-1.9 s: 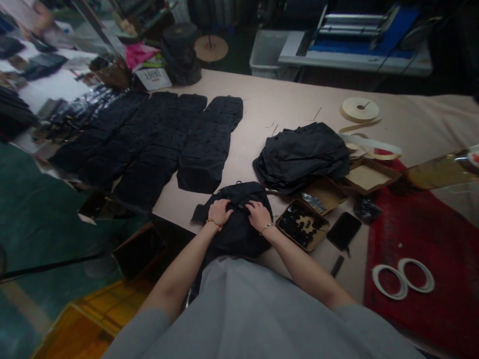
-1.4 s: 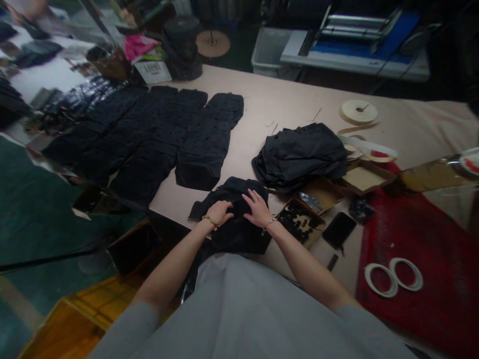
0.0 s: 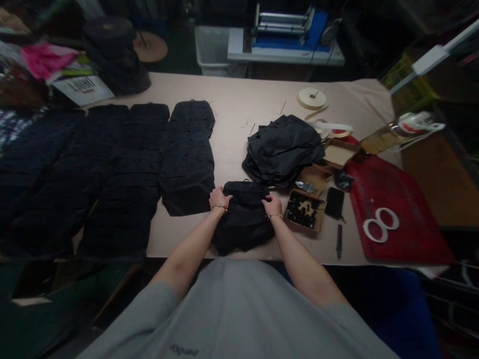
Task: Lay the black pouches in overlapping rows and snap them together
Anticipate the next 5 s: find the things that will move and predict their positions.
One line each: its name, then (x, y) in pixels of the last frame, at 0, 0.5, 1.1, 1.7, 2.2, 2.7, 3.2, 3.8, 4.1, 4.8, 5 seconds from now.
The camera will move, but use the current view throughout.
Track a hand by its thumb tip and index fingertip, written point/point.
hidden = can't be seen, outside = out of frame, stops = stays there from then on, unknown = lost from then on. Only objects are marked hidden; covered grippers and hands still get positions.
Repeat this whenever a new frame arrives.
black fabric pouch: (245, 215) (244, 213) (241, 204) (175, 213) (186, 195) (187, 216) stops
black fabric pouch: hidden hidden hidden (245, 210) (245, 210) (245, 210) (245, 210) (238, 215) (243, 216) (252, 223) (257, 240)
left hand: (232, 196)/(224, 189) (223, 195)/(221, 192) (233, 191)/(234, 188) (142, 190)/(143, 190) (167, 182)/(166, 182) (166, 195)/(165, 193) (170, 183)/(169, 181) (184, 199)/(184, 187) (221, 231)/(222, 217) (232, 222)/(230, 216) (245, 242)/(245, 239)
right hand: (264, 200)/(265, 197) (264, 196)/(262, 193) (246, 186)/(240, 176) (198, 176)/(207, 159) (202, 181)/(204, 179) (204, 188)/(208, 187) (203, 178)/(206, 177) (229, 194)/(234, 187) (256, 218)/(261, 209) unknown

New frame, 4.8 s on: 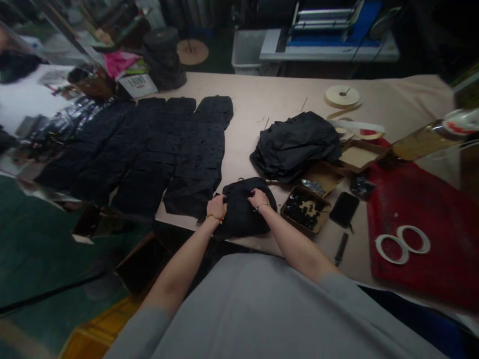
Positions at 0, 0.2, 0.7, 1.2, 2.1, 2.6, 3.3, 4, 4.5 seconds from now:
black fabric pouch: (245, 208) (244, 221) (250, 208) (250, 207) (260, 248) (248, 204) (230, 221) (182, 202) (179, 205)
left hand: (227, 205)/(227, 199) (233, 221)/(233, 219) (237, 192)/(235, 191) (234, 196)/(224, 188) (230, 256)/(228, 248) (231, 197)/(227, 194) (196, 196)/(192, 196) (173, 185)/(172, 185) (173, 199)/(178, 183)

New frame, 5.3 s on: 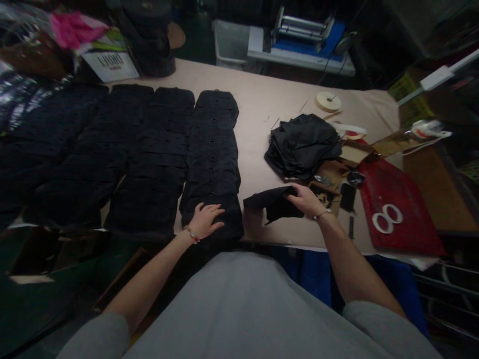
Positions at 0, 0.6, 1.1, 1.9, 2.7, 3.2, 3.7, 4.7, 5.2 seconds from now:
black fabric pouch: (275, 203) (267, 231) (238, 253) (227, 232) (215, 228) (214, 228) (211, 232) stops
left hand: (225, 224)/(226, 212) (290, 227)/(284, 219) (239, 268)/(230, 259) (223, 235)/(215, 214) (199, 213)/(200, 209) (218, 228)/(216, 212) (220, 228)/(217, 214) unknown
right hand: (285, 195)/(284, 194) (295, 238)/(265, 231) (244, 240)/(238, 237) (219, 224)/(223, 228) (230, 217)/(233, 211) (231, 218)/(233, 212) (289, 198)/(288, 195) (333, 185)/(330, 183) unknown

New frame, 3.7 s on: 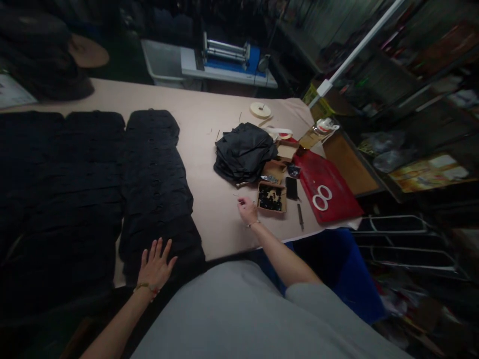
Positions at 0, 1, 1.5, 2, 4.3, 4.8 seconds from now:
handful of silver metal snaps: (271, 179) (268, 177) (272, 175) (278, 173) hidden (170, 255)
right hand: (239, 203)/(238, 199) (276, 180)/(273, 179) unknown

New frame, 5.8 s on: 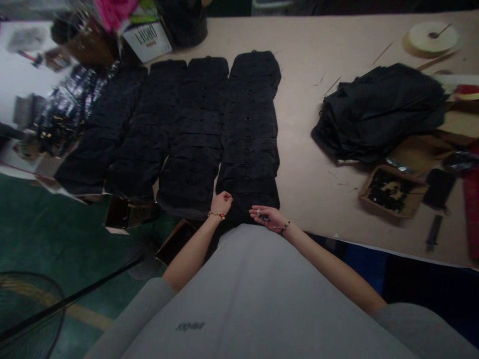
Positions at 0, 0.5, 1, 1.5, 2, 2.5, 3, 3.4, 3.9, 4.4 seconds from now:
handful of silver metal snaps: (263, 216) (267, 217) (268, 216) (273, 213) (277, 210) (276, 206) (274, 202) (273, 199) (275, 202) hidden
left hand: (231, 199)/(232, 199) (229, 199)/(230, 198) (230, 198)/(230, 197) (265, 208)/(267, 205) (263, 202)/(264, 200) (267, 202)/(269, 199) (240, 188)/(241, 188) (231, 184)/(231, 186) (246, 191)/(246, 189) (263, 207)/(262, 205)
right hand: (258, 213)/(254, 207) (259, 210)/(257, 207) (259, 212)/(259, 209) (265, 208)/(268, 204) (273, 207)/(273, 201) (268, 204)/(270, 201) (257, 196)/(259, 193) (268, 193)/(268, 187) (270, 203)/(269, 199) (273, 201)/(275, 202)

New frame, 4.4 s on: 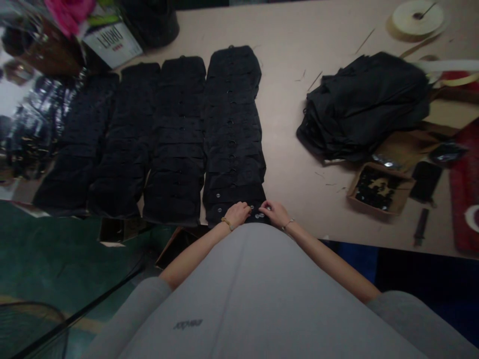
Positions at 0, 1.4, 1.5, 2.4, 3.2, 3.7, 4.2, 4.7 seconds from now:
handful of silver metal snaps: hidden hidden (278, 220) hidden (274, 217) (272, 217) (270, 217) (281, 238)
left hand: (251, 215)/(251, 212) (249, 190)/(248, 192) (249, 191)/(248, 192) (249, 194)/(249, 192) (246, 180)/(247, 179) (249, 176)/(250, 176) stops
right hand: (261, 208)/(262, 209) (265, 217)/(267, 217) (270, 216)/(272, 216) (258, 216)/(257, 212) (268, 213)/(272, 214) (263, 209)/(264, 207) (264, 206)/(266, 209) (281, 221)/(282, 225)

